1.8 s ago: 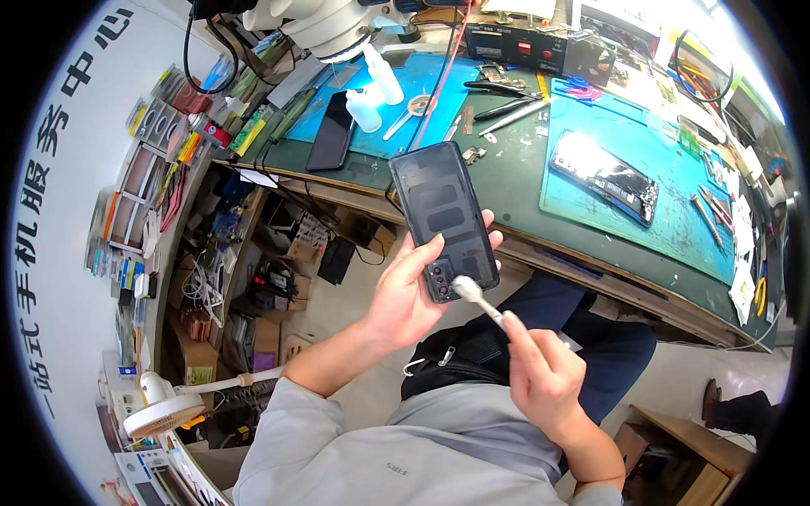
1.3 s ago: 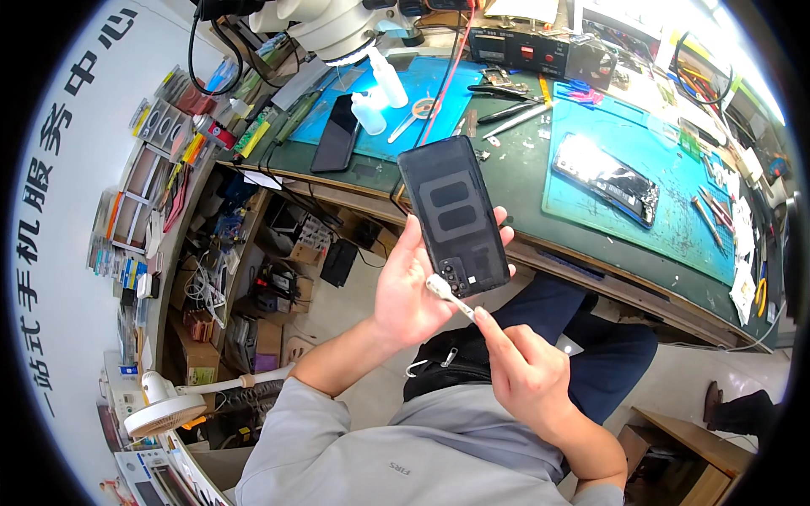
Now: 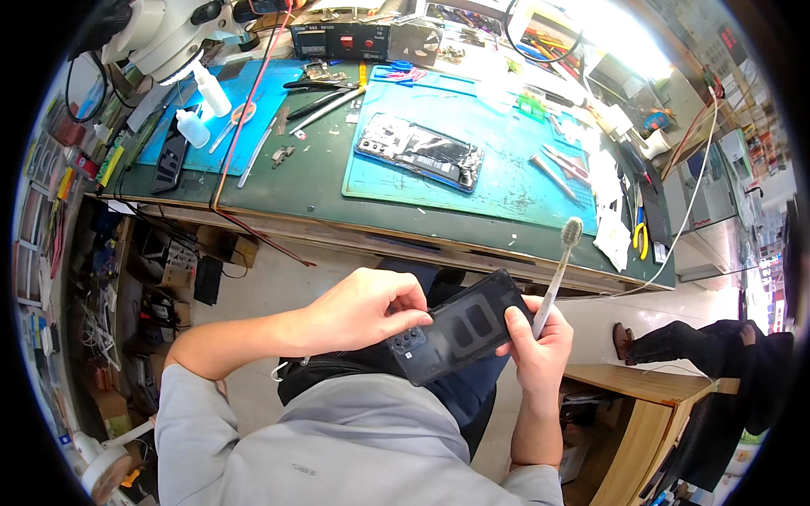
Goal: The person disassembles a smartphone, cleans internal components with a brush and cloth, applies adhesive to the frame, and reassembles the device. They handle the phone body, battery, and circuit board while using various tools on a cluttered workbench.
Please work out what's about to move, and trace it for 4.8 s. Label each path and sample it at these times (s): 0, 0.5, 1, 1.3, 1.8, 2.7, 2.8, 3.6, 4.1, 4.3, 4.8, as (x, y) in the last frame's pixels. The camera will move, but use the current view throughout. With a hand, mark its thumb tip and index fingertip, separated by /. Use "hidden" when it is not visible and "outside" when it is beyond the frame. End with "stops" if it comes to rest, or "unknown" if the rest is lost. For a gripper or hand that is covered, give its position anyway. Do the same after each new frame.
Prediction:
black phone back cover: (461, 328) (470, 333) (497, 333) (612, 212) (560, 116) (551, 115) stops
white toothbrush: (556, 281) (551, 284) (592, 297) (668, 252) (596, 137) (623, 182) stops
white and blue B-7000 glue tube: hidden hidden hidden hidden hidden hidden hidden hidden (546, 208) (416, 255) (273, 137)
left hand: (425, 320)/(417, 313) (417, 326)/(421, 319) (365, 301)/(364, 293) (352, 311)/(342, 303) (353, 299)/(348, 295) (326, 219)/(306, 170) (323, 202)/(296, 149) (358, 194)/(351, 126) (370, 220)/(369, 152) (426, 290)/(450, 217) (286, 134)/(276, 108)
right hand: (509, 309)/(507, 302) (511, 318)/(511, 310) (550, 320)/(551, 307) (633, 258)/(639, 247) (589, 145)/(584, 148) (608, 102)/(627, 90) (601, 77)/(618, 69) (636, 90)/(632, 94) (538, 250)/(540, 207) (435, 298)/(438, 244) (644, 199)/(644, 198)

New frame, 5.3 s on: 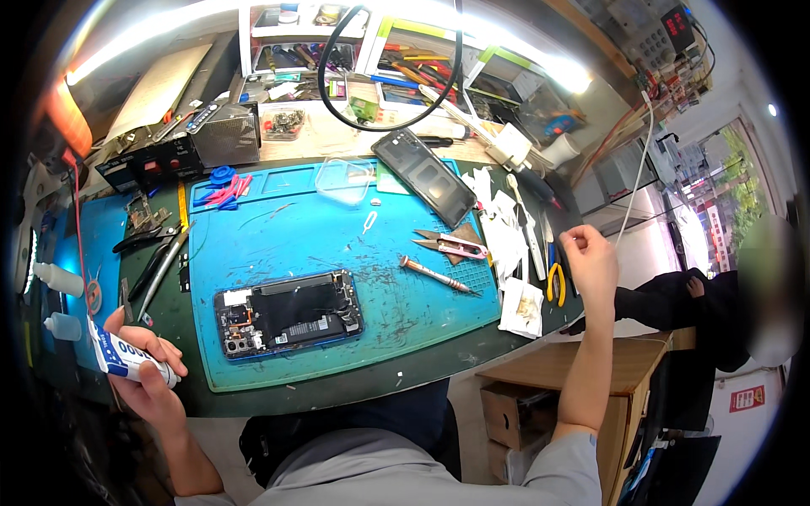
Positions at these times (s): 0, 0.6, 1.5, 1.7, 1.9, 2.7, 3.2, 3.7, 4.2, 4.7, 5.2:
white and blue B-7000 glue tube: (130, 359) (131, 358) (133, 362) (134, 363) (135, 362) (139, 352) (156, 348) (158, 349) (160, 350) (160, 350) (157, 356)
metal tweezers: hidden hidden hidden hidden hidden (483, 314) (427, 336) (409, 307) (407, 322) (405, 323) (415, 323)
stained white folded cloth: (521, 307) (520, 311) (520, 256) stops
left hand: (139, 360)/(119, 304) (144, 364)/(123, 304) (147, 371)/(124, 305) (150, 371)/(126, 305) (152, 374)/(127, 306) (153, 369)/(147, 319) (171, 363)/(168, 320) (174, 369)/(173, 326) (176, 371)/(173, 326) (175, 369)/(174, 326) (164, 371)/(160, 327)
right hand: (562, 236)/(569, 236) (523, 271)/(528, 265) (569, 239)/(567, 231) (560, 245)/(562, 244) (548, 231)/(557, 236) (486, 315)/(483, 295) (413, 345)/(406, 329) (399, 315)/(394, 294) (402, 327)/(392, 311) (398, 325)/(389, 309) (395, 320)/(389, 305)

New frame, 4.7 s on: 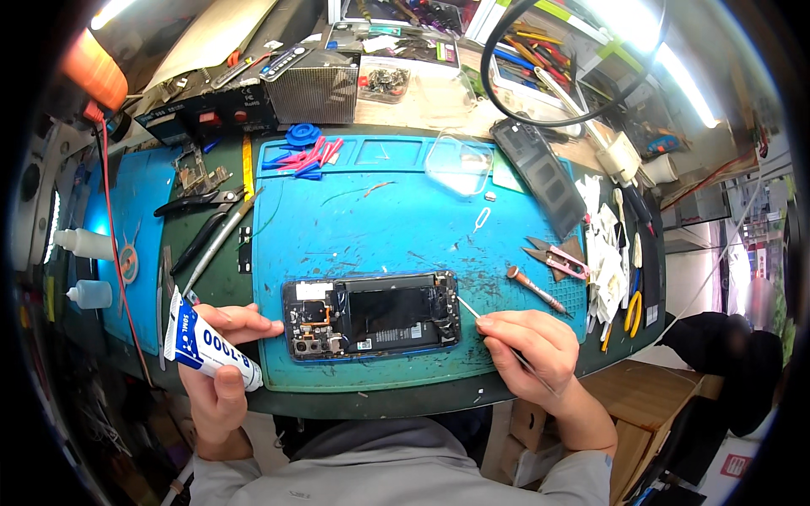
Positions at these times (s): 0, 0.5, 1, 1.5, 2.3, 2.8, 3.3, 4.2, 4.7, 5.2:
opened smartphone body: (371, 315) (371, 315) (371, 315) (369, 310) (369, 312) (376, 311) (376, 311) (394, 310) (384, 329) (391, 350)
white and blue B-7000 glue tube: (210, 347) (204, 353) (408, 416) (432, 388) (445, 408) (309, 251) (377, 195) (378, 203) stops
metal tweezers: (505, 344) (514, 343) (518, 339) (516, 343) (538, 336) (649, 292) (589, 300) (589, 300) (589, 300) hidden
yellow-handled craft knife: (609, 325) (609, 325) (609, 325) (609, 325) (609, 325) (609, 325) (609, 325) (609, 325) (647, 347) (577, 387)
left hand: (229, 375)/(227, 309) (215, 376)/(209, 311) (395, 402)/(419, 383) (416, 368)/(423, 359) (432, 373)/(427, 368) (371, 278)/(323, 220) (368, 212)/(365, 156) (383, 338)/(406, 267) (400, 349)/(400, 281) (399, 389)/(415, 310)
right hand: (488, 337)/(486, 322) (487, 331)/(488, 317) (492, 325)/(501, 303) (487, 331)/(494, 310) (514, 318)/(523, 302) (639, 297)/(643, 275) (607, 323)/(612, 323) (650, 281)/(652, 279) (653, 346)/(658, 340) (538, 373)/(550, 350)

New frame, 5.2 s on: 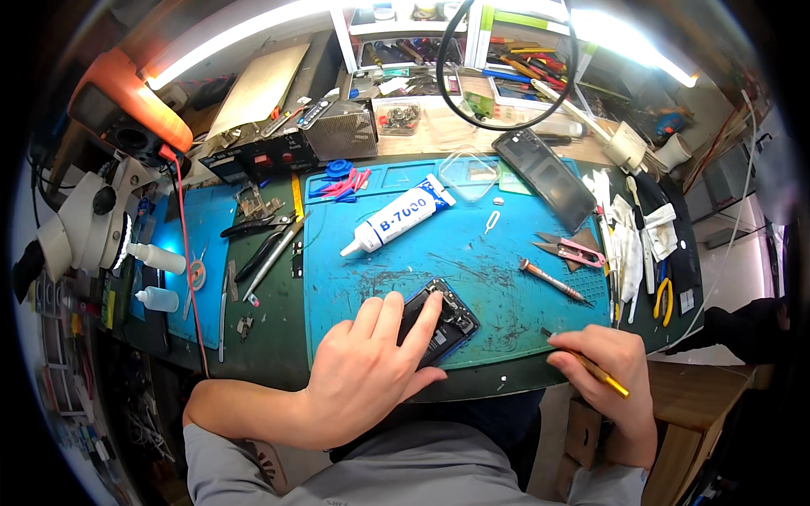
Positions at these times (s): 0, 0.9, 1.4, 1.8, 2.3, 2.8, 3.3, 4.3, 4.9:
yellow-handled craft knife: (586, 363) (508, 351) (505, 348) (502, 345) (500, 351) (500, 347) (500, 342) (490, 334) (493, 325)
left hand: (429, 379)/(438, 303) (439, 400)/(441, 316) (440, 399)/(442, 316) unknown
right hand: (556, 358)/(566, 335) (483, 355)/(483, 326) (482, 350)/(480, 322) (480, 347)/(478, 320) (478, 350)/(476, 322) (477, 351)/(477, 320) (474, 347)/(475, 314) (467, 333)/(465, 299) (470, 326)/(471, 291)

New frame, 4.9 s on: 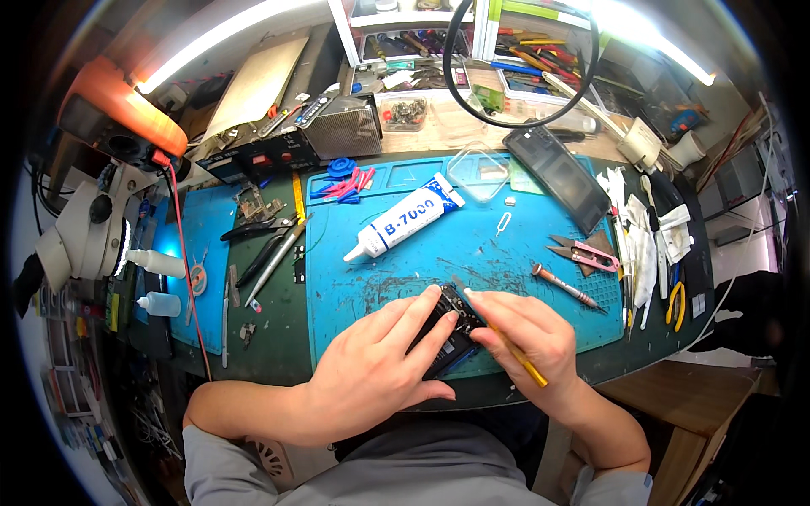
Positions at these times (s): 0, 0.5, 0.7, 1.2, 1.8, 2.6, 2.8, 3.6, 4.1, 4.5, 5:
opened smartphone body: (424, 343) (408, 352) stops
yellow-handled craft knife: (502, 335) (532, 316) (533, 318) (531, 321) (530, 317) (550, 313) (551, 312) (522, 343) (515, 341) (515, 348) (510, 341)
left hand: (444, 392)/(452, 317) (446, 292)/(460, 262) (446, 282)/(459, 249) (436, 260)/(442, 233) (430, 242)/(427, 214) (192, 428)/(181, 409) (181, 427)/(177, 408) (321, 367)/(327, 331) (429, 386)/(432, 324) stops
right hand: (478, 333)/(480, 298) (507, 308)/(507, 278) (508, 310)/(508, 279) (507, 313)/(508, 283) (506, 310)/(507, 283) (531, 299)/(523, 264) (526, 297)/(517, 265) (500, 332)/(496, 312) (494, 331)/(485, 312) (495, 337)/(487, 317) (488, 334)/(480, 309)

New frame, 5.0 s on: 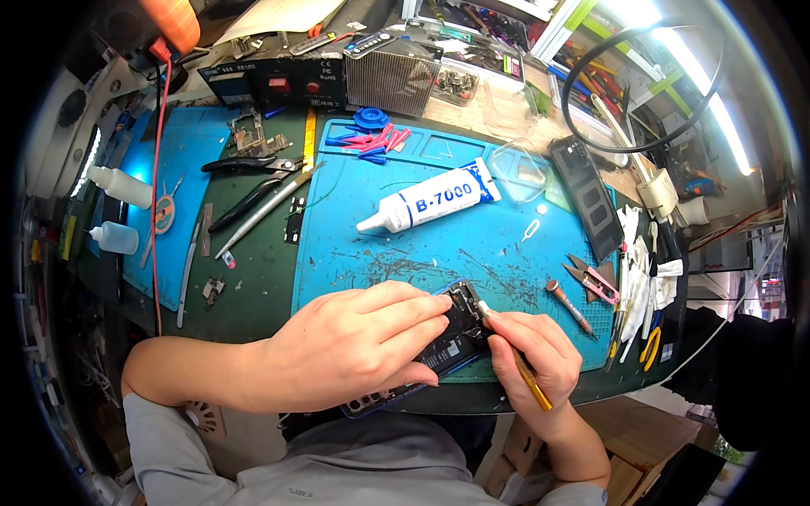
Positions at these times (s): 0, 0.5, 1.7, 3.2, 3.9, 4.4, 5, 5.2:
opened smartphone body: (410, 349) (410, 348) (406, 351) (406, 351) (402, 350) (401, 333) stops
yellow-handled craft knife: (514, 353) (512, 347) (543, 343) (563, 333) (534, 358) (505, 407) (502, 402) (502, 399)
left hand: (423, 382)/(440, 322) (424, 379)/(441, 323) (470, 272)/(469, 264) (184, 344)/(173, 315) (361, 402)/(320, 315) (332, 369)/(328, 259) stops
right hand: (489, 340)/(493, 315) (486, 340)/(492, 312) (528, 321)/(527, 303) (550, 319)/(549, 293) (524, 352)/(526, 308) (485, 409)/(482, 390) (486, 402)/(470, 390) (484, 402)/(470, 389)

